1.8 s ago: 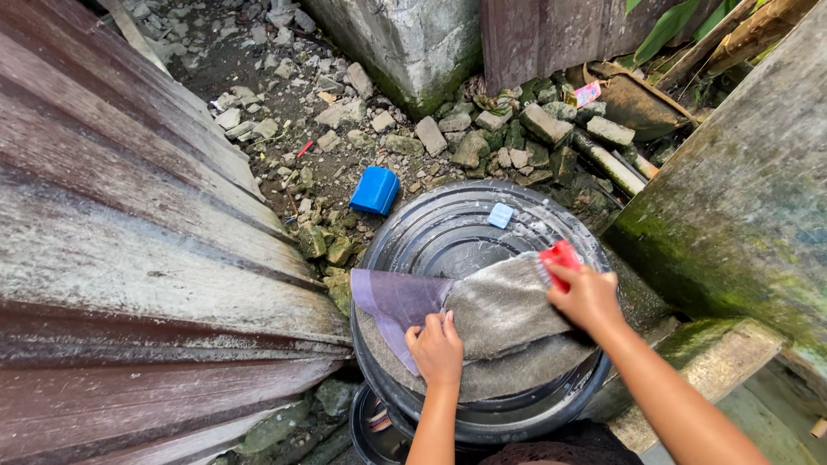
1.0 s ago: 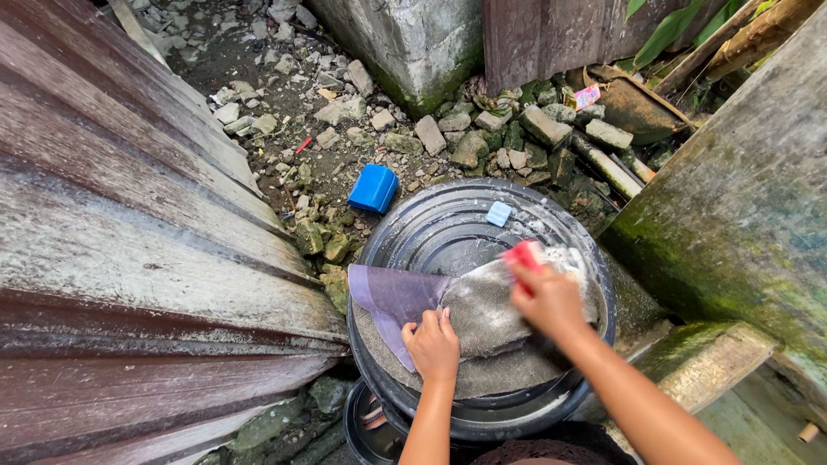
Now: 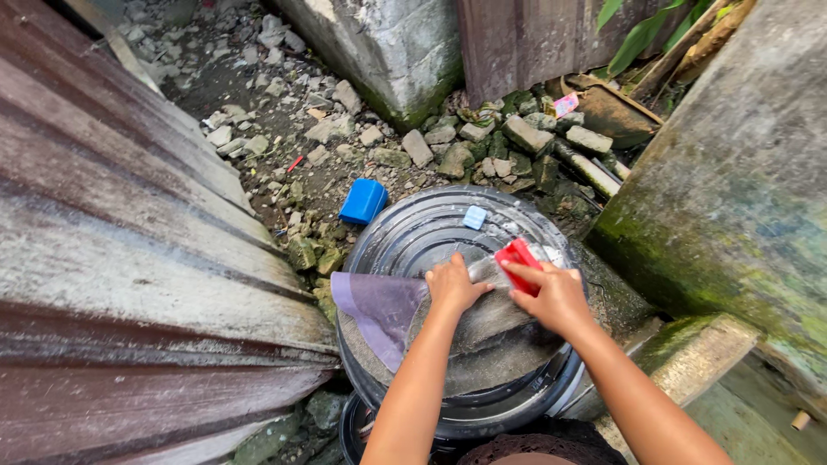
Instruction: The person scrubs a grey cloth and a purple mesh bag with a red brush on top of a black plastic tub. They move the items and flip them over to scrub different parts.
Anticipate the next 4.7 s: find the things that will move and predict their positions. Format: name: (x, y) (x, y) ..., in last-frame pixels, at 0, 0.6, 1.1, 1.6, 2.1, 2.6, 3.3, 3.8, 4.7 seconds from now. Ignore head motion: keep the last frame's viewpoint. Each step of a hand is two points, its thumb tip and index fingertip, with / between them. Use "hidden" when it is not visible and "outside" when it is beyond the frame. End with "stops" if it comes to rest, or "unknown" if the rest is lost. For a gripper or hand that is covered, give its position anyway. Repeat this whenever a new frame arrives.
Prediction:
red scrub brush: (519, 266) (533, 240) (542, 252) (551, 221) (616, 202) (574, 182) (406, 293) (499, 242) (404, 289)
purple mat with grey cloth backing: (459, 320) (458, 302) (439, 266) (430, 153) (458, 196) (495, 297) (516, 297) (499, 301) (510, 301)
left hand: (490, 287)/(462, 266) (453, 215)/(447, 228) (398, 154)/(399, 174) (303, 62)/(342, 37) (311, 168)/(341, 132) (390, 323)/(376, 314) (401, 294)/(400, 288) (398, 308)/(389, 311) (399, 311)/(375, 304)
right hand: (511, 296)/(506, 264) (486, 293)/(508, 250) (477, 304)/(508, 262) (509, 255)/(522, 230) (585, 217)/(583, 208) (561, 229)/(571, 212) (402, 325)/(391, 287) (493, 264)/(484, 246) (407, 311)/(388, 293)

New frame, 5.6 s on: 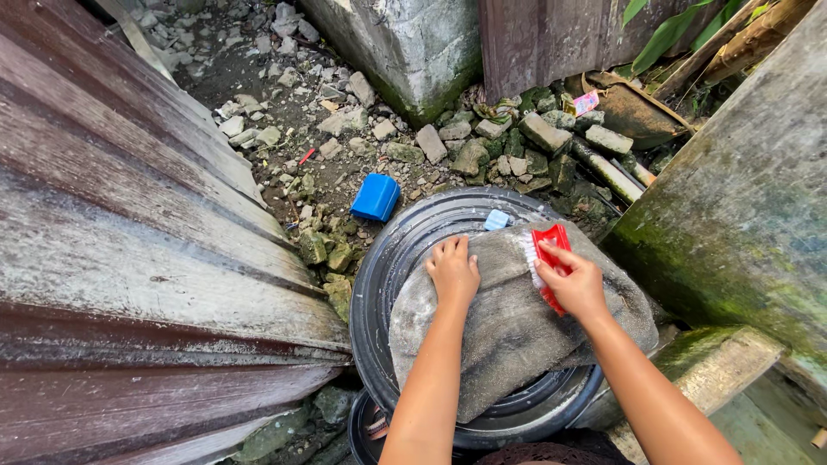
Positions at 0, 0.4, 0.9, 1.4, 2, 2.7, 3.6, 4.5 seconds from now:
red scrub brush: (552, 264) (549, 263) (457, 321) (493, 291) (486, 295) (476, 314) (581, 274) (465, 301)
purple mat with grey cloth backing: (517, 316) (516, 318) (522, 326) (517, 326) (515, 324) (515, 327) (509, 329) (491, 325)
left hand: (474, 259)/(464, 237) (478, 253)/(461, 264) (460, 332)/(455, 342) (460, 325)/(454, 342) (461, 326)/(455, 343) (462, 326)/(455, 343) (525, 279)/(507, 278) (447, 335)/(433, 344)
right hand: (537, 265)/(545, 245) (535, 264)/(543, 243) (462, 339)/(452, 318) (494, 318)/(483, 304) (490, 324)/(477, 304) (480, 338)/(464, 323) (569, 275)/(575, 256) (464, 332)/(458, 314)

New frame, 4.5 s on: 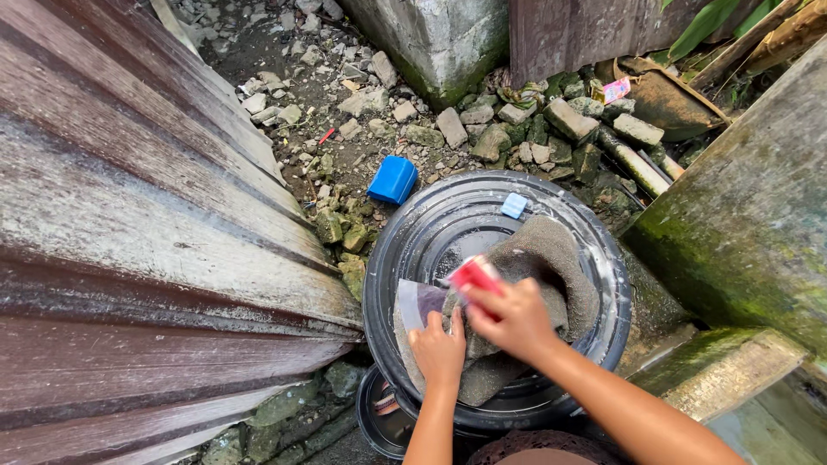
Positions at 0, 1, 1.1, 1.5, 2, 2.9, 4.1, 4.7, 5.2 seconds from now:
red scrub brush: (477, 283) (524, 246) (513, 254) (477, 267) (494, 211) (568, 219) (657, 248) (637, 224) (477, 268)
purple mat with grey cloth backing: (501, 310) (494, 318) (493, 319) (503, 320) (491, 331) (461, 257) (522, 268) (506, 274) (510, 282)
left hand: (457, 317)/(443, 325) (451, 315)/(440, 323) (445, 311)/(438, 317) (476, 301)/(468, 277) (496, 328)/(462, 261) (474, 299)/(484, 289) (448, 270)/(422, 247) (423, 283)/(404, 279) (490, 300)/(444, 275)
right hand: (475, 313)/(470, 295) (520, 268)/(511, 251) (510, 283)/(501, 268) (476, 310)/(477, 293) (475, 266)/(493, 255) (558, 273)/(562, 258) (618, 279)/(637, 279) (590, 259)/(609, 230) (481, 297)/(468, 274)

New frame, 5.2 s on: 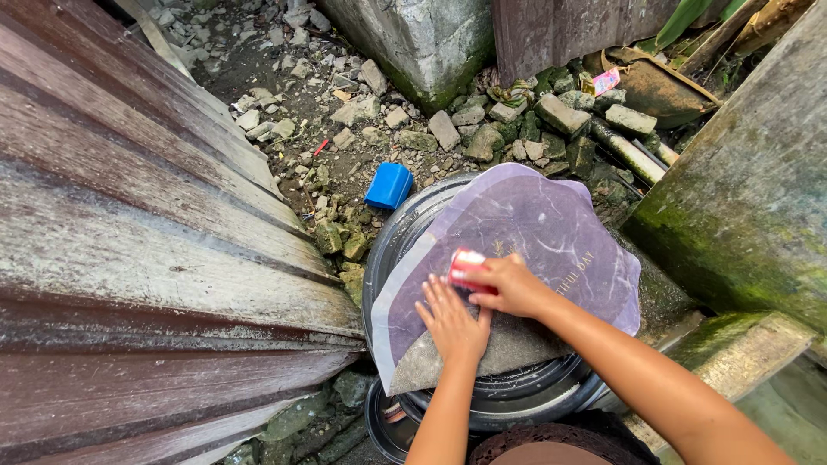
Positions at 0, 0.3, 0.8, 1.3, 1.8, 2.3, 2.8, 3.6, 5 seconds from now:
red scrub brush: (470, 270) (484, 228) (462, 225) (426, 272) (443, 225) (433, 236) (427, 240) (454, 218) (467, 245)
left hand: (486, 301)/(439, 279) (487, 309)/(431, 291) (490, 308)/(428, 293) (423, 294)/(408, 280) (423, 293)/(391, 278) stops
right hand: (476, 299)/(461, 277) (478, 253)/(472, 239) (459, 246)/(451, 235) (435, 297)/(411, 272) (453, 250)/(427, 228) (441, 259)/(423, 243) (433, 263)/(416, 250) (462, 242)/(446, 229) (472, 275)/(460, 233)

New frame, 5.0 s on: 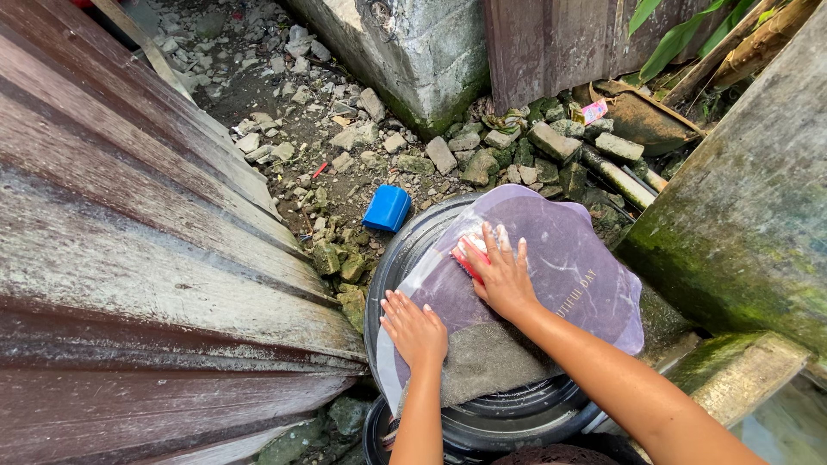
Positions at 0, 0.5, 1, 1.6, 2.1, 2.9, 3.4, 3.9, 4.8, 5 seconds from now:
red scrub brush: (472, 257) (481, 271) (484, 278) (482, 276) (486, 293) (422, 282) (412, 294) (471, 273) (427, 291) (363, 325)
purple mat with grey cloth backing: (509, 297) (509, 297) (509, 297) (509, 297) (509, 297) (509, 297) (509, 297) (507, 301) (502, 312) (500, 314)
left hand: (425, 307)/(394, 291) (468, 302)/(442, 280) (471, 306)/(448, 284) (491, 326)/(474, 328) (496, 288)/(455, 269) (444, 294)/(412, 258) (432, 304)/(397, 271) (491, 283)/(441, 248) (451, 299)/(416, 269) (390, 323)/(353, 298)
right hand: (475, 287)/(464, 245) (492, 291)/(478, 254) (491, 305)/(482, 260) (489, 306)/(481, 263) (499, 295)/(491, 267) (509, 309)/(504, 277) (510, 311)/(505, 278) (500, 379)/(500, 378) (474, 304)/(470, 275) (475, 306)/(469, 275)

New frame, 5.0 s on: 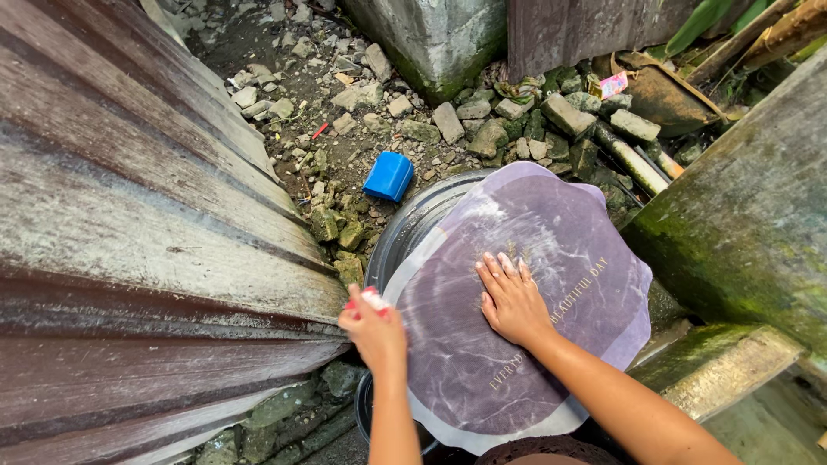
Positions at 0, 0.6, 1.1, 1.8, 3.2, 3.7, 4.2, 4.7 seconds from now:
red scrub brush: (368, 306) (391, 275) (402, 257) (401, 256) (411, 231) (418, 240) (459, 273) (426, 275)
left hand: (397, 305)/(359, 277) (407, 286)/(376, 253) (420, 271)/(390, 232) (413, 268)/(387, 229) (420, 238)/(404, 208) (425, 255)/(417, 224) (469, 291)/(453, 256) (438, 286)/(410, 259)
right hand: (486, 294)/(482, 261) (470, 298)/(465, 267) (469, 300)/(465, 269) (470, 302)/(465, 270) (472, 306)/(467, 274) (484, 319)/(476, 286) stops

